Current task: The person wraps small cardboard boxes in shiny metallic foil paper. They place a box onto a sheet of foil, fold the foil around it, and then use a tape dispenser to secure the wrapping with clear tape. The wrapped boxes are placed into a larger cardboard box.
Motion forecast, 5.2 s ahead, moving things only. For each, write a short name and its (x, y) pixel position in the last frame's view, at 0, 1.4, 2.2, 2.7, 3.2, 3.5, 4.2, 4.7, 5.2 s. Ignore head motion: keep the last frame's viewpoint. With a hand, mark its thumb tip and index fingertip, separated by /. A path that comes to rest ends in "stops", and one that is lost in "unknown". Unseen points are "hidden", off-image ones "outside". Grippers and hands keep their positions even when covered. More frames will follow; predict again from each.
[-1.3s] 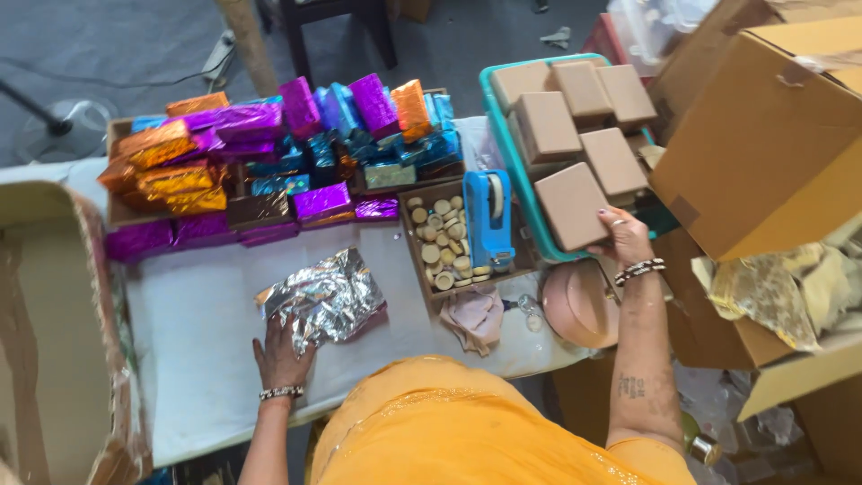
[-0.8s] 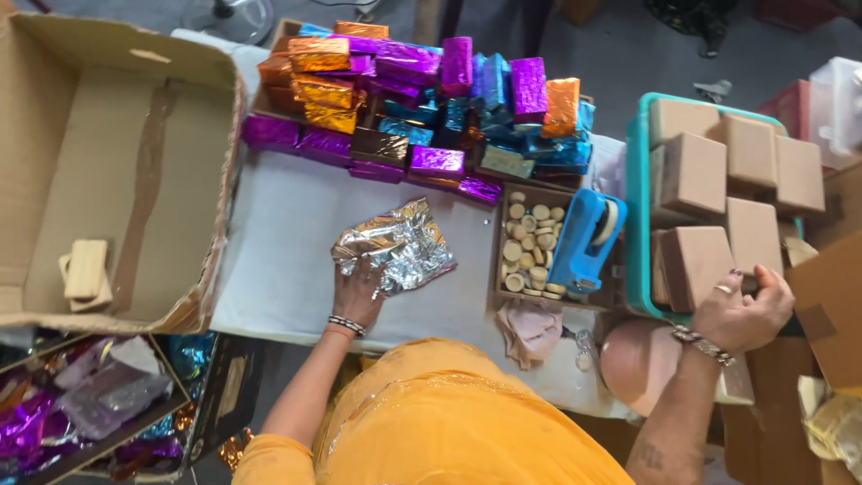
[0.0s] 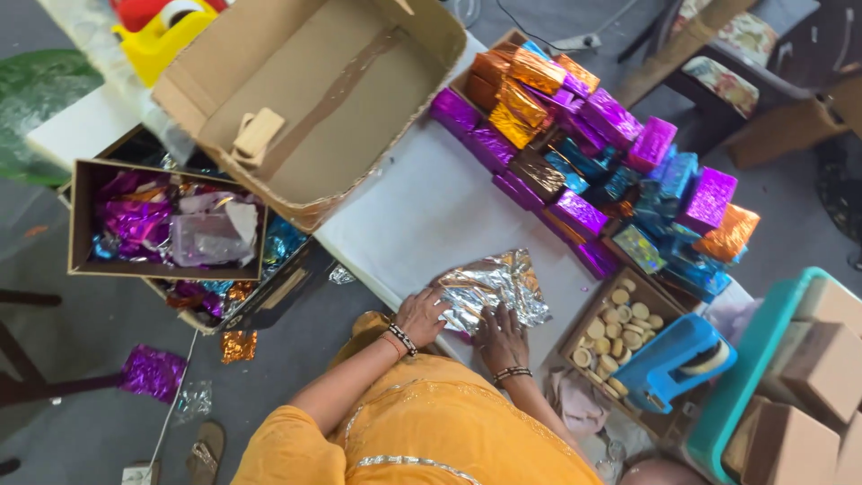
purple and silver foil sheet: (493, 290) (493, 267) (495, 284) (504, 283) (522, 296) stops
wooden base with two round holes: (250, 143) (292, 131) (348, 74) (480, 290) (478, 294) (475, 285) stops
flat wooden lid: (259, 133) (293, 124) (349, 66) (485, 284) (485, 288) (498, 278) (505, 265) (537, 279) (537, 279)
left hand: (444, 322)/(449, 306) (298, 138)/(291, 122) (359, 108)/(340, 59) (466, 302)/(483, 283) (457, 291)/(488, 269) (463, 296)/(484, 253) (466, 293)/(488, 246) (457, 292)/(486, 263) (453, 293)/(480, 268)
right hand: (476, 336)/(486, 307) (470, 305)/(503, 281) (453, 308)/(484, 286) (449, 326)/(478, 301) (483, 316)/(494, 287) (490, 305)/(505, 283) (494, 298)/(506, 281) (573, 317)/(576, 312) (582, 334)/(591, 312)

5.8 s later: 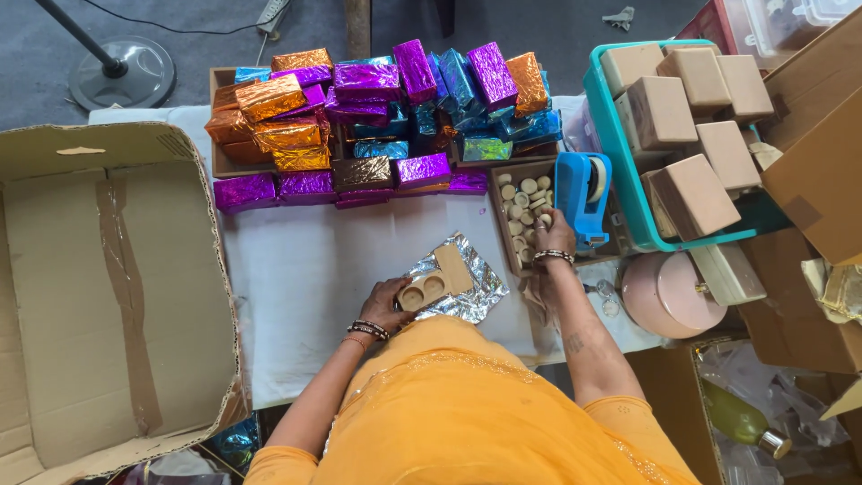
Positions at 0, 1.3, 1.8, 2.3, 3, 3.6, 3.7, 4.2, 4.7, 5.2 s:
flat wooden lid: (453, 268) (453, 268) (453, 268) (453, 268) (453, 268) (453, 268) (453, 268) (446, 259) (446, 261) (414, 290)
small round wooden cup: (544, 221) (411, 291) stops
small round wooden cup: hidden (429, 275) (463, 271) (458, 269) (437, 279) (434, 279) (433, 279) (435, 280) (434, 284) hidden
left hand: (412, 316)/(408, 280) (416, 313)/(411, 275) (412, 299)/(416, 278) (417, 312)/(414, 288) (416, 309)/(409, 283) (417, 309)/(409, 282) (416, 309)/(409, 281) (416, 311)/(408, 278) stops
right hand: (537, 220)/(546, 210) (425, 283)/(428, 271) (457, 278)/(460, 277) (451, 275)/(454, 281) (443, 285)/(442, 274) (443, 293)/(438, 280) (444, 289)/(436, 281) (454, 277)/(461, 255) (455, 285)/(462, 255) (438, 308)/(425, 278)

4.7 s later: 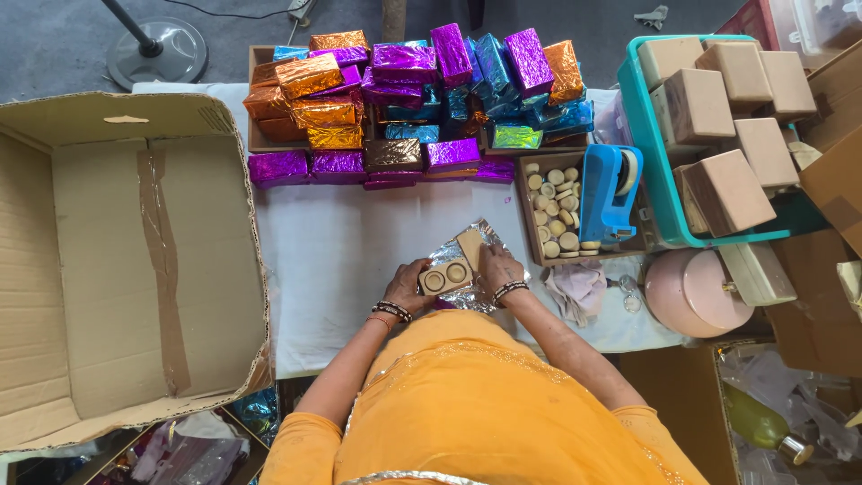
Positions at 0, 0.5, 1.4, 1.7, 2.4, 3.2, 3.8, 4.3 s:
wooden base with two round holes: (444, 278) (442, 281) (442, 283) (443, 283) (444, 273) (447, 278) (442, 281) (469, 269)
flat wooden lid: (471, 248) (440, 274) (443, 267) (460, 262) (468, 263) (447, 270) (439, 275) (469, 262)
right hand: (476, 275)/(484, 246) (458, 295)/(448, 266) (455, 281)/(453, 257) (473, 257)/(463, 261) (477, 265)/(480, 263) (449, 282)/(460, 289) (456, 286)/(440, 257) (467, 282)/(485, 265)

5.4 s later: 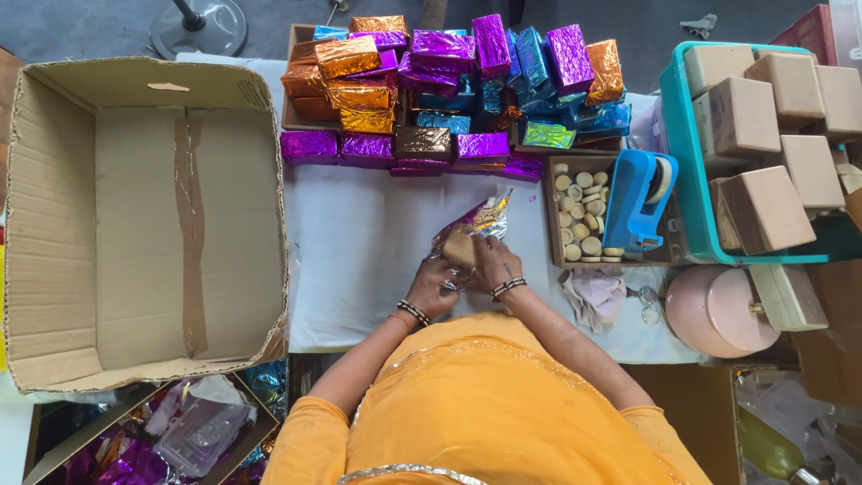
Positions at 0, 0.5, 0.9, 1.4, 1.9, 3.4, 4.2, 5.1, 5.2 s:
flat wooden lid: (459, 247) (458, 256) (461, 256) (451, 259) (453, 261) (458, 265) (448, 251) (454, 256) (456, 256)
left hand: (460, 300)/(462, 289) (449, 276)/(446, 242) (439, 286)/(438, 280) (444, 277)/(441, 240) (444, 277)/(446, 245) (445, 275)/(449, 270) (434, 284)/(434, 285) (440, 267)/(447, 237) (449, 275)/(451, 237)
right hand: (467, 270)/(476, 238) (467, 277)/(470, 243) (465, 275)/(476, 244) (454, 279)/(459, 244) (466, 279)/(460, 242) (466, 280)/(464, 249) (462, 269)/(464, 240) stops

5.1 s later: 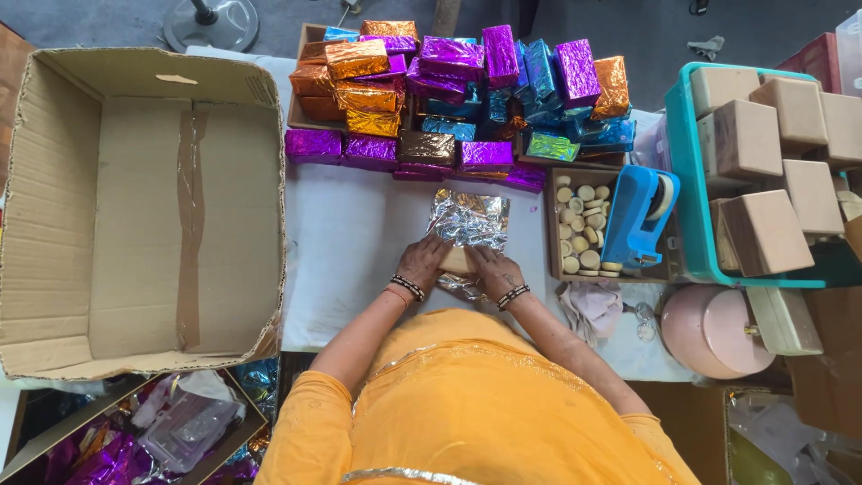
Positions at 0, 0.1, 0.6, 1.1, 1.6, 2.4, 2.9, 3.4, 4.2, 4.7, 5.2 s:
purple and silver foil sheet: (466, 234) (467, 232) (467, 229) (466, 225) (467, 227) (466, 226) (468, 227) (469, 228) (466, 240) (464, 252) (465, 253)
flat wooden lid: (457, 260) (459, 260) (465, 259) (466, 246) (466, 243) hidden hidden hidden hidden hidden hidden
left hand: (442, 270)/(451, 241) (450, 279)/(455, 242) (453, 276)/(453, 265) (455, 252)/(453, 251) (457, 249)/(455, 245) (459, 273)/(472, 259) (452, 257)/(460, 248) (447, 253)/(458, 244) (449, 265)/(449, 243) (450, 260)/(449, 246) (449, 254)/(446, 245)
right hand: (474, 276)/(468, 245) (472, 278)/(468, 245) (471, 276)/(468, 245) (469, 269)/(474, 240) (476, 259)/(475, 242) (478, 259)/(475, 241) (480, 261)/(476, 242) (477, 266)/(480, 241) (477, 272)/(475, 247) (478, 262)/(475, 247) (478, 257)/(476, 248)

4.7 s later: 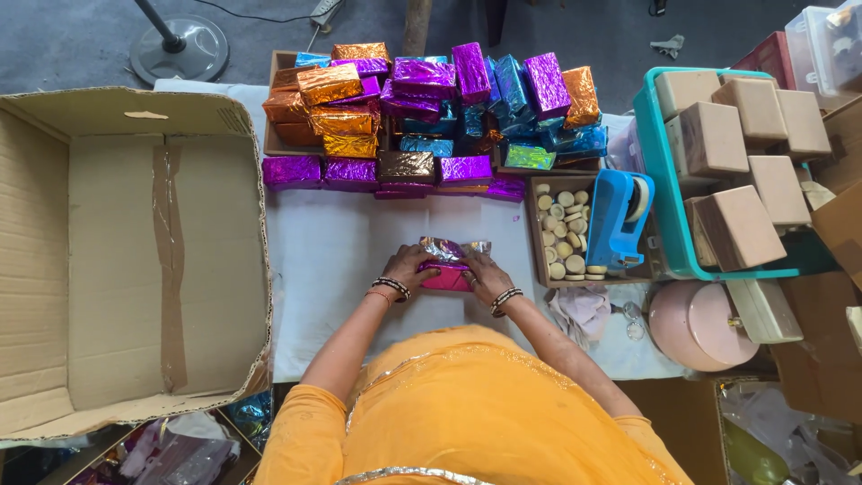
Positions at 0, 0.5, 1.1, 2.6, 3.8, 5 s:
left hand: (437, 273)/(435, 259) (436, 268)/(432, 258) (438, 264)/(439, 241) (437, 273)/(431, 262) (436, 276)/(445, 260) (432, 277)/(443, 258)

